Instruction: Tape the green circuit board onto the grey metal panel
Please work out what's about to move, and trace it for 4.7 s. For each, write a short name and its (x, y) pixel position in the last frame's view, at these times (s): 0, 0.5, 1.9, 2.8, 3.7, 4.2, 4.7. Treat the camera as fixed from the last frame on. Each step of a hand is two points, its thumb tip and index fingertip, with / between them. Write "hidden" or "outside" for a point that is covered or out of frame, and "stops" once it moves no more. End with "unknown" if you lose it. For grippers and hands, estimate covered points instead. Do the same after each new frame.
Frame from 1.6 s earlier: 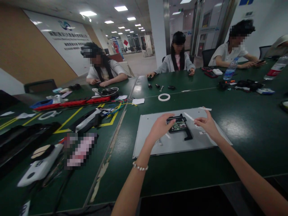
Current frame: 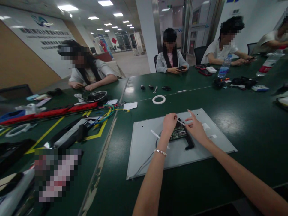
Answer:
white tape strip: (189, 111) (189, 111) (189, 113) (194, 111) (195, 114) (202, 110) (205, 110)
left hand: (176, 118)/(178, 118) (175, 119)/(179, 118) (185, 123)/(179, 120) (187, 127)/(178, 119) (177, 117)/(176, 116) (182, 131)/(173, 117) (182, 139)/(174, 118)
right hand: (186, 124)/(189, 111) (186, 125)/(189, 111) (189, 127)/(188, 112) (190, 124)/(193, 112) (196, 119)/(195, 116) (197, 118)/(200, 109) (202, 122)/(205, 107)

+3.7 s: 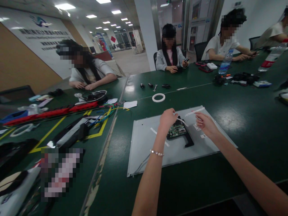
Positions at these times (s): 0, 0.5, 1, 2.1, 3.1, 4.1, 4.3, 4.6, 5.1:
white tape strip: (194, 112) (202, 107) (206, 107) (204, 105) (181, 114) (185, 123) (190, 125) (193, 128) (193, 129)
left hand: (176, 115)/(175, 114) (182, 129)/(173, 115) (182, 136)/(174, 116) (177, 136)/(170, 116) (177, 137)/(170, 116) (179, 128)/(179, 129) (183, 132)/(185, 132) (185, 135)/(186, 134) (184, 137)/(186, 139)
right hand: (196, 116)/(195, 114) (197, 115)/(200, 107) (202, 120)/(205, 104) (199, 118)/(203, 104) (188, 131)/(181, 117) (186, 129)/(182, 126) (187, 127)/(187, 130) (189, 131)/(188, 131) (192, 129)/(190, 127)

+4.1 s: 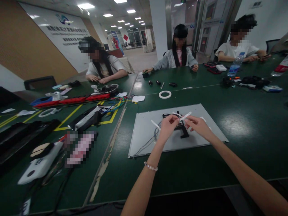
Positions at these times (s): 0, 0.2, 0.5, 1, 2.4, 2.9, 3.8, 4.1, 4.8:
white tape strip: (185, 116) (190, 118) (192, 121) (192, 122) (184, 128) stops
left hand: (179, 120)/(179, 121) (183, 124)/(184, 125) (184, 127)/(185, 127) (183, 129)/(185, 131) (179, 131)/(178, 130) (175, 131)/(177, 129) (177, 131)/(177, 131) (175, 130)/(175, 130) (178, 131)/(177, 132)
right hand: (185, 121)/(182, 120) (187, 120)/(186, 123) (188, 123)/(188, 125) (191, 123)/(190, 121) (188, 127)/(186, 128) (194, 125)/(190, 123) (192, 126)/(191, 126) (194, 125)/(194, 126) (192, 128)/(191, 129)

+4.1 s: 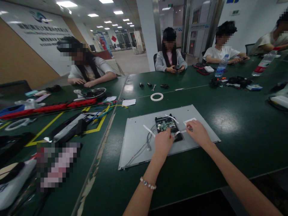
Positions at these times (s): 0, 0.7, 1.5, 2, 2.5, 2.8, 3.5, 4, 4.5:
left hand: (169, 135)/(170, 135) (172, 135)/(171, 136) (168, 133)/(168, 133) (163, 128)/(164, 130) (163, 128)/(163, 130) (163, 128)/(163, 130) (162, 129)/(163, 125) (169, 131)/(173, 126) (171, 134)/(174, 127)
right hand: (188, 128)/(187, 128) (186, 132)/(185, 132) (190, 126)/(190, 126) (192, 123)/(190, 122) (193, 123)/(190, 122) (192, 123)/(190, 122) (190, 125)/(188, 123) (187, 128)/(184, 125) (185, 129)/(183, 126)

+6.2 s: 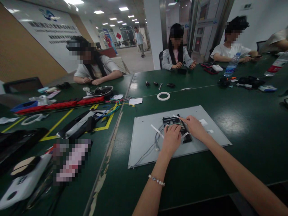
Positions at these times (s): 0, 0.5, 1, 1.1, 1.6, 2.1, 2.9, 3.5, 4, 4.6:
left hand: (179, 133)/(183, 127) (180, 132)/(183, 127) (180, 133)/(183, 127) (180, 133)/(183, 127) (180, 132)/(182, 127) (156, 125)/(156, 119) (155, 127)/(151, 121) (162, 132)/(153, 122) (160, 130)/(153, 122) (160, 130)/(154, 122)
right hand: (188, 124)/(180, 118) (187, 123)/(179, 117) (186, 122)/(180, 117) (187, 121)/(182, 116) (188, 121)/(184, 117) (190, 120)/(185, 117) stops

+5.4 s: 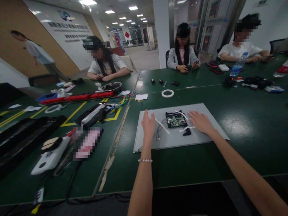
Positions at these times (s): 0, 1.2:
grey metal panel: (178, 127) (241, 125)
green circuit board in black frame: (176, 120) (238, 118)
white tape strip: (182, 113) (247, 113)
white tape strip: (187, 128) (247, 131)
left hand: (152, 114)/(148, 110) (156, 116)/(154, 111)
right hand: (191, 119)/(188, 113) (258, 127)/(263, 117)

